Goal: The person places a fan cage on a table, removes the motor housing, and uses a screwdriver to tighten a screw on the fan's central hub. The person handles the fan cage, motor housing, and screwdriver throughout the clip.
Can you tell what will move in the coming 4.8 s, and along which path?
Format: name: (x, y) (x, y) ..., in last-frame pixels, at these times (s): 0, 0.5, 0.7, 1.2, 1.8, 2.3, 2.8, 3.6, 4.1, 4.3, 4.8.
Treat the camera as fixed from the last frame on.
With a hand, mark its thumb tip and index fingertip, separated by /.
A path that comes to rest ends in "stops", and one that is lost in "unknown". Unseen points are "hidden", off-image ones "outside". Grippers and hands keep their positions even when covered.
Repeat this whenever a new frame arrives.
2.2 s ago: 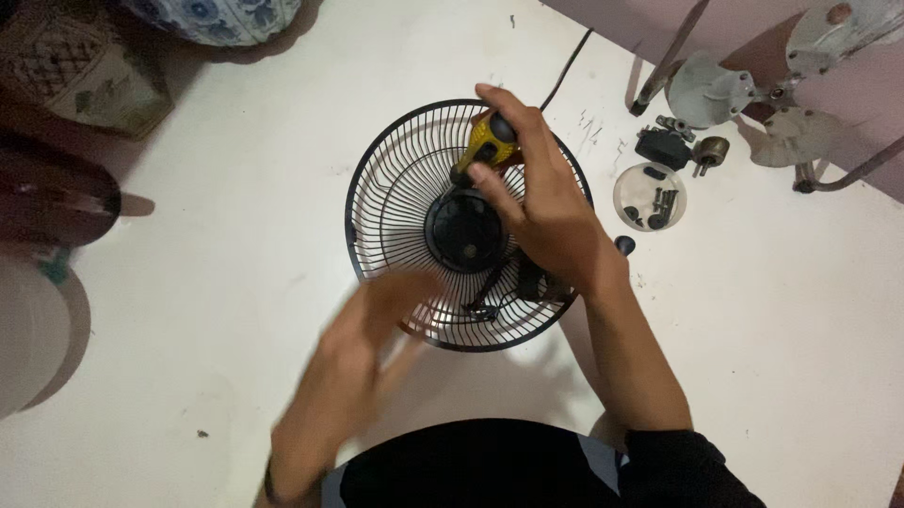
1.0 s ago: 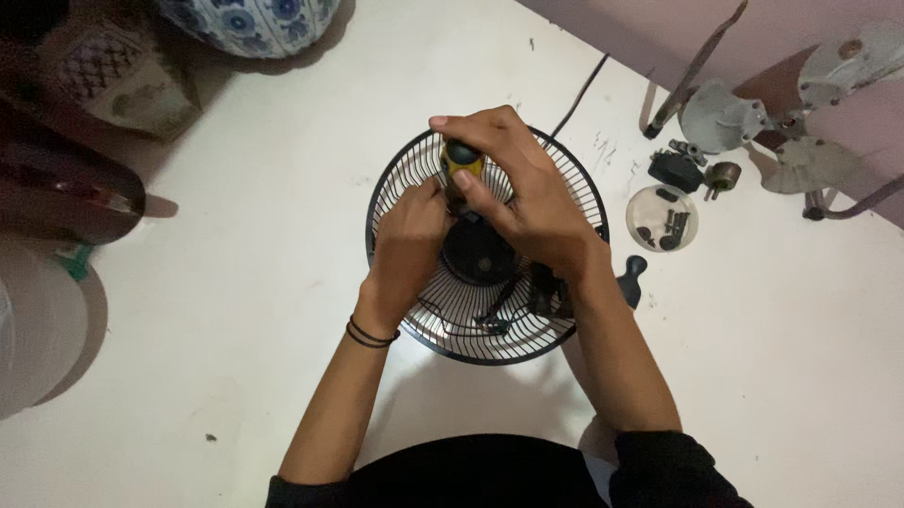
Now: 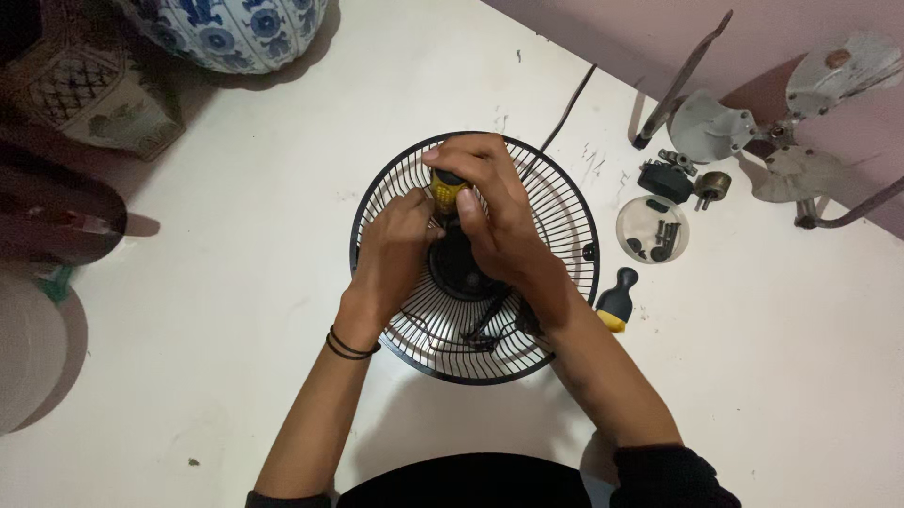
right hand: (463, 188)/(435, 159) (451, 189)/(440, 154) (458, 191)/(441, 153) (453, 186)/(445, 151) (463, 181)/(455, 141) (457, 185)/(455, 144) (462, 186)/(449, 149) (466, 183)/(445, 148) (465, 186)/(451, 150) (467, 180)/(449, 145) (449, 189)/(451, 153)

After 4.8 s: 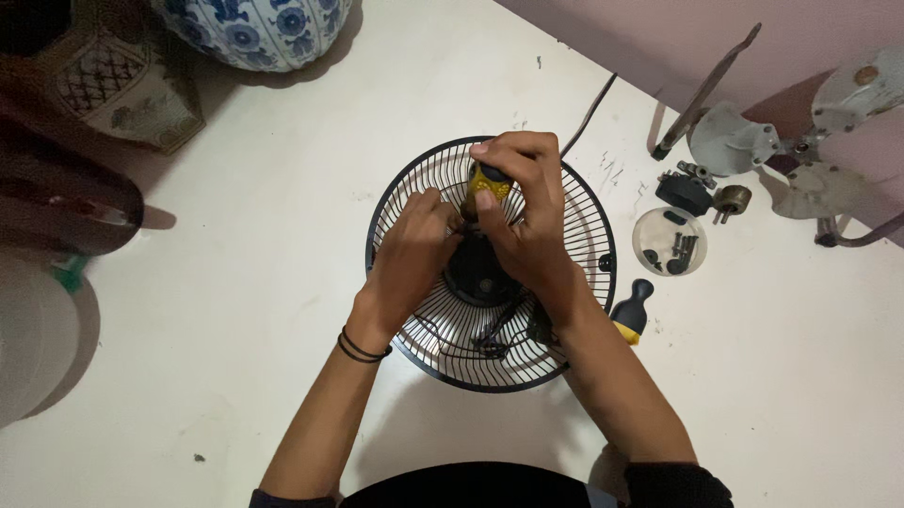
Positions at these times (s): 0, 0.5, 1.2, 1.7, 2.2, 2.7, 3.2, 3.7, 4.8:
right hand: (478, 189)/(482, 153) (490, 187)/(487, 149) (494, 185)/(481, 148) (487, 190)/(483, 154) (488, 189)/(482, 151) (491, 183)/(484, 139) (498, 184)/(483, 146) (483, 187)/(488, 151) (500, 182)/(484, 148)

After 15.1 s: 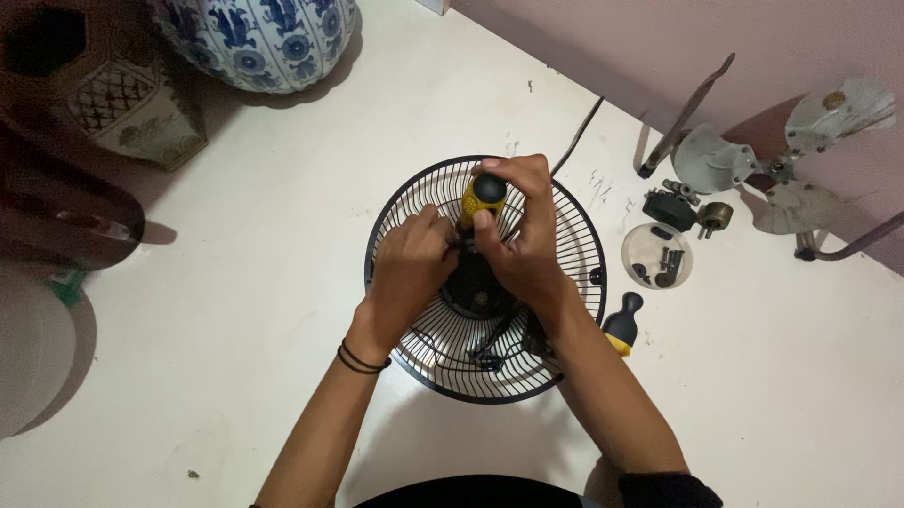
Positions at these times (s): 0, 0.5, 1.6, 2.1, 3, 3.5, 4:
right hand: (475, 209)/(487, 170) (486, 205)/(479, 175) (477, 204)/(476, 167) (470, 208)/(477, 172) (473, 210)/(478, 176) (479, 209)/(479, 168) (462, 211)/(468, 177)

